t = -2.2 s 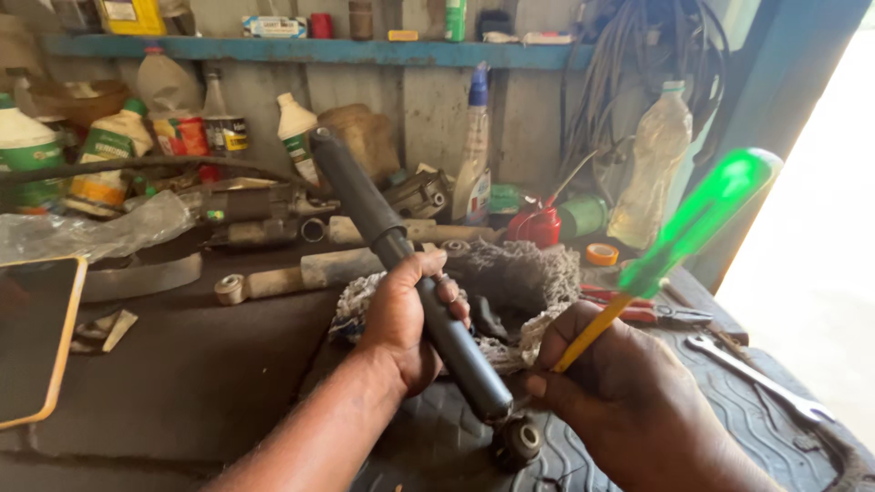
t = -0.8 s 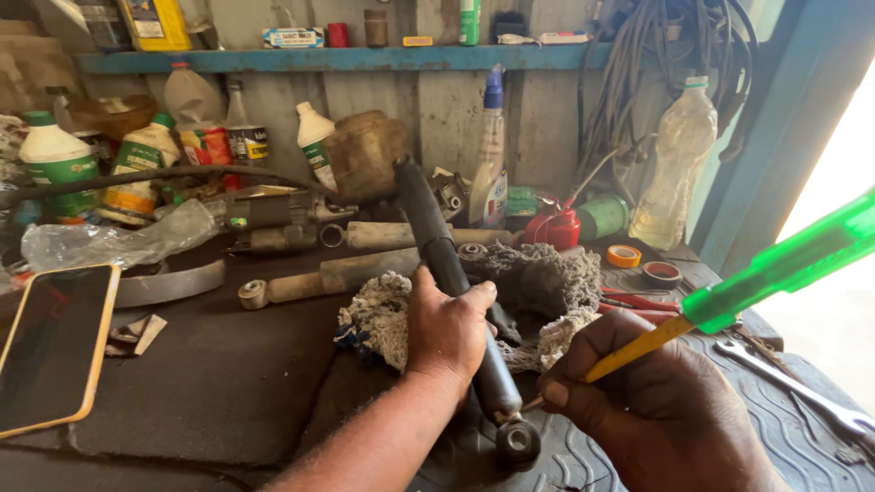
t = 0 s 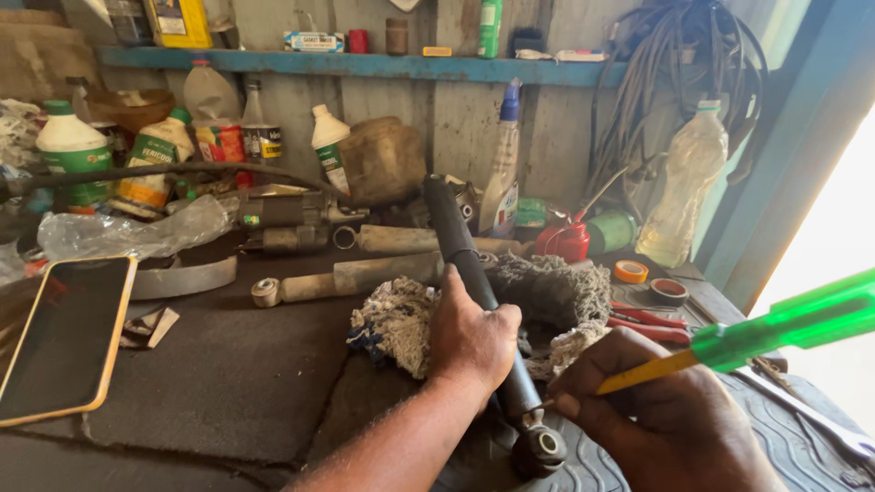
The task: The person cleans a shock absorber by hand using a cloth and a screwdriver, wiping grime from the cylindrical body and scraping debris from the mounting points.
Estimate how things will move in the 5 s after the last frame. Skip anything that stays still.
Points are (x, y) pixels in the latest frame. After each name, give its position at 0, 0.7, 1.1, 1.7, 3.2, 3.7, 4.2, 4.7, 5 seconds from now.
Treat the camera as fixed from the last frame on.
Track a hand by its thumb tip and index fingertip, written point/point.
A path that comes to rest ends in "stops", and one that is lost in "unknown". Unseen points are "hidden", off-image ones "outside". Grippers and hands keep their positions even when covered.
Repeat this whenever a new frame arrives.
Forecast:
black shock absorber: (488, 317) (487, 312) (491, 315) (487, 315) (472, 316) stops
green-handled screwdriver with yellow shaft: (680, 361) (673, 380) (654, 325) (706, 335) (709, 389) (683, 475) (731, 430) (695, 455) (749, 388)
left hand: (510, 310)/(454, 263) (510, 308)/(452, 261) (512, 306)/(451, 259) (510, 304)/(473, 267) (497, 284)/(488, 300) (493, 285)/(485, 299) (495, 288)/(488, 306) (493, 289)/(488, 305) (490, 280)/(486, 295)
right hand: (565, 409)/(586, 398) (562, 420)/(578, 404) (561, 404)/(580, 394) (564, 400)/(578, 395) (588, 423)/(595, 405) (564, 454)/(578, 465) (591, 396)/(603, 398) (565, 447)/(580, 453) (593, 386)/(608, 381)

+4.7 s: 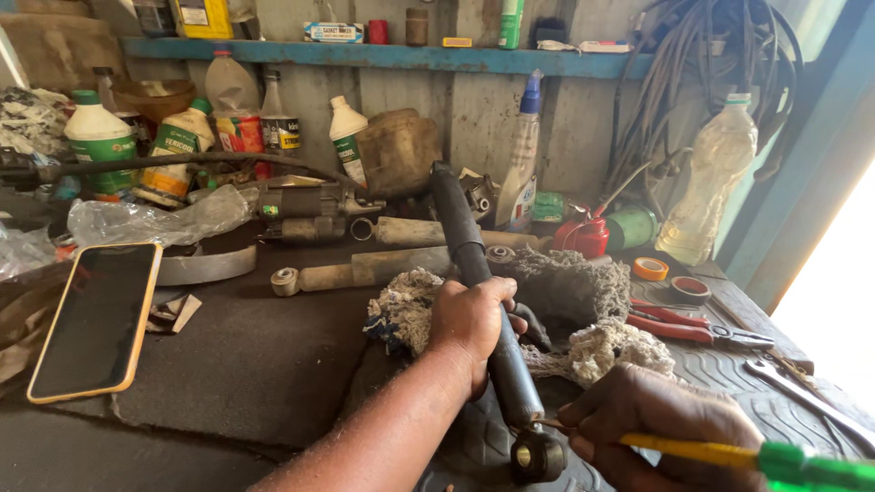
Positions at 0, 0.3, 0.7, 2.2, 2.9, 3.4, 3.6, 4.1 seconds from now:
green-handled screwdriver with yellow shaft: (718, 454) (775, 389) (723, 416) (743, 414) (745, 406) (702, 458) (703, 397) (724, 381)
left hand: (511, 283)/(506, 299) (509, 274)/(504, 289) (498, 269)/(496, 273) (503, 265)/(494, 279) (503, 268)/(496, 286) (494, 266)/(489, 280) (494, 262)/(492, 282) (475, 242)/(490, 260)
right hand: (583, 441)/(599, 448) (612, 382)/(628, 377) (589, 431)/(605, 426) (598, 432)/(613, 424) (602, 422)/(620, 419) (593, 437)/(601, 438) (573, 427)/(598, 418) (602, 410)/(619, 393)

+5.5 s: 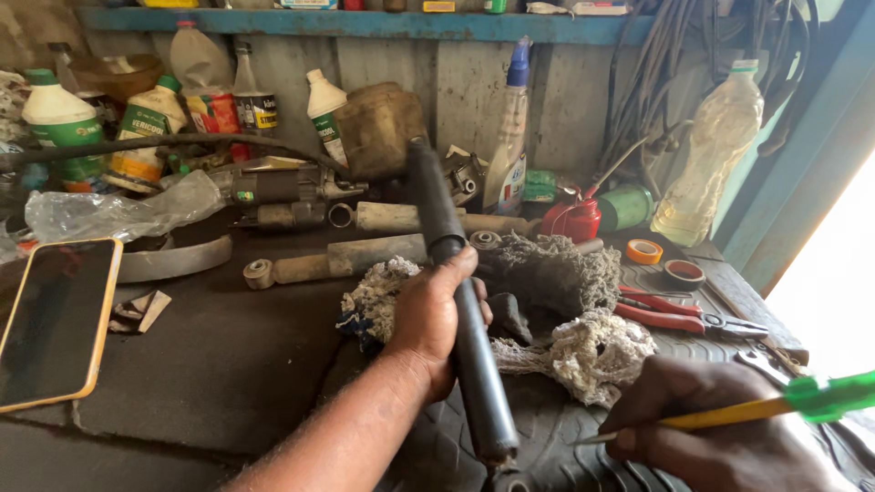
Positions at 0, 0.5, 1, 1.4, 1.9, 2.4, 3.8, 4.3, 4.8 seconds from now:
green-handled screwdriver with yellow shaft: (749, 411) (720, 444) (742, 411) (722, 428) (744, 463) (711, 482) outside outside outside
left hand: (472, 252)/(473, 278) (478, 256)/(476, 281) (472, 252)/(476, 274) (471, 248)/(476, 268) (479, 250)/(477, 272) (477, 250)/(476, 270) (427, 237)/(465, 262) (474, 253)/(470, 275) (440, 230)/(478, 265)
right hand: (616, 442)/(624, 430) (570, 467)/(582, 450) (621, 441)/(618, 429) (591, 459)/(596, 448) (584, 474)/(589, 462) (561, 480)/(569, 472) (602, 482)/(603, 473) outside/(568, 489) outside/(574, 486)

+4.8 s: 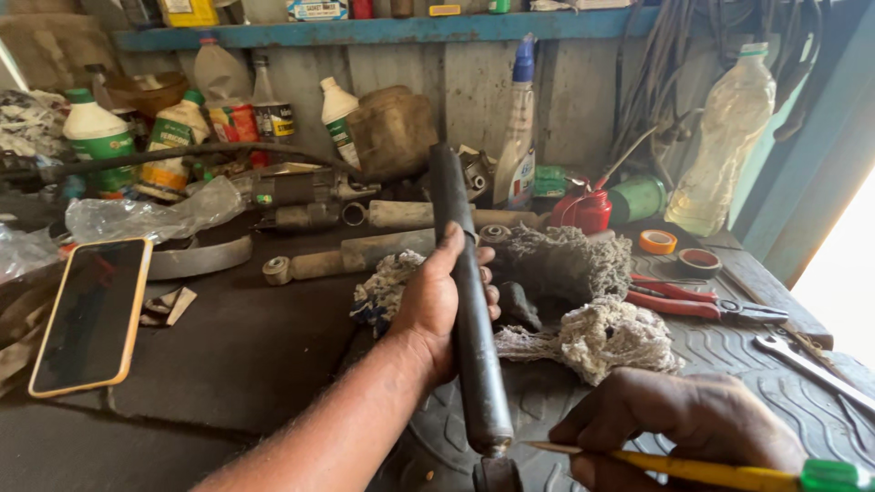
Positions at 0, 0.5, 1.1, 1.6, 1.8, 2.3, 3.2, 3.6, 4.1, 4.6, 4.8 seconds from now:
green-handled screwdriver with yellow shaft: (745, 477) (752, 476) (735, 436) (739, 471) (732, 452) (760, 488) outside (737, 477) (762, 476) (737, 484) (746, 446)
left hand: (454, 222)/(491, 255) (487, 236)/(481, 256) (481, 245)/(482, 253) (477, 248)/(481, 257) (477, 247)/(480, 256) (479, 248)/(482, 256) (484, 255)/(483, 268) (480, 246)/(485, 251) (468, 232)/(482, 248) (487, 235)/(487, 252) (476, 239)/(477, 249)
right hand: (583, 464)/(586, 456) (587, 454)/(587, 440) (587, 459)/(598, 440) (575, 454)/(574, 448) (576, 456)/(585, 438) (588, 458)/(585, 453) (585, 458)/(586, 456) (577, 460)/(586, 456) (594, 465)/(600, 453) (574, 480)/(588, 470) (605, 461)/(615, 448)

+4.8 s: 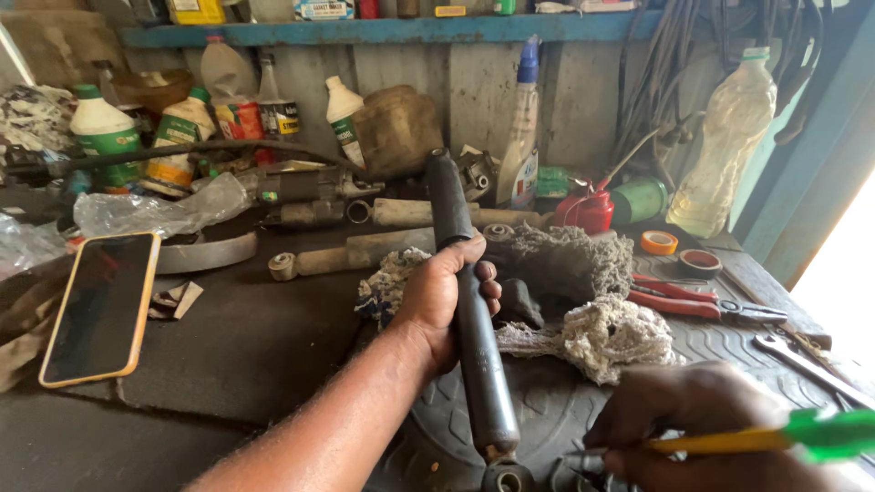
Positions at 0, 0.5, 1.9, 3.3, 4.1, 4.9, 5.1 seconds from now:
green-handled screwdriver with yellow shaft: (745, 440) (750, 461) hidden (674, 457) (739, 486) (751, 454) (759, 434)
left hand: (479, 235)/(480, 245) (475, 218)/(488, 242) (478, 241)/(480, 247) (461, 239)/(467, 246) (465, 222)/(477, 240) (473, 245)/(477, 237) (468, 245)/(474, 236)
right hand: (605, 455)/(615, 442) (590, 464)/(599, 454) (577, 468)/(577, 460) (612, 401)/(601, 384) (592, 478)/(616, 478) (590, 479)/(615, 469) (597, 473)/(624, 452)

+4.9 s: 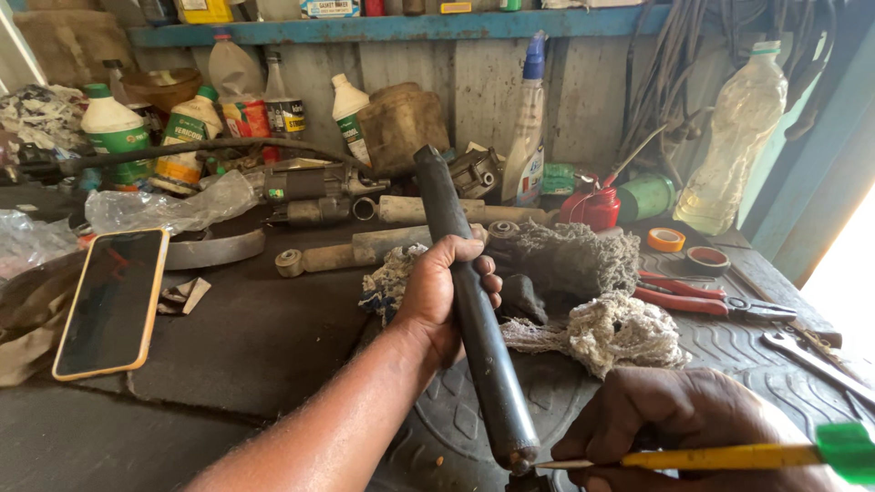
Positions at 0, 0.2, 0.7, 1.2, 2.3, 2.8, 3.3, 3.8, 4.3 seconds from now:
black shock absorber: (476, 318) (476, 317) (476, 317) (480, 314) (482, 314) (482, 315) (486, 312) stops
green-handled screwdriver with yellow shaft: (759, 455) (766, 435) (673, 490) (754, 455) (675, 318) (693, 315) (714, 335) stops
off-white cotton rag: (622, 333) (622, 333) (622, 333) (622, 333) (622, 333) (622, 333) (547, 398) (524, 424) (493, 457)
left hand: (477, 243)/(481, 234) (472, 243)/(478, 234) (473, 241)/(478, 235) (477, 241)/(481, 233) (481, 244)/(482, 235) (479, 246)/(481, 237) (488, 248)/(488, 253) stops
right hand: (594, 478)/(619, 469) (601, 473)/(628, 452) (588, 479)/(602, 468) (599, 476)/(628, 471) (671, 344)/(682, 331) (690, 337)/(694, 305) (596, 430)/(569, 408) (523, 455)/(512, 407) (523, 465)/(498, 447)

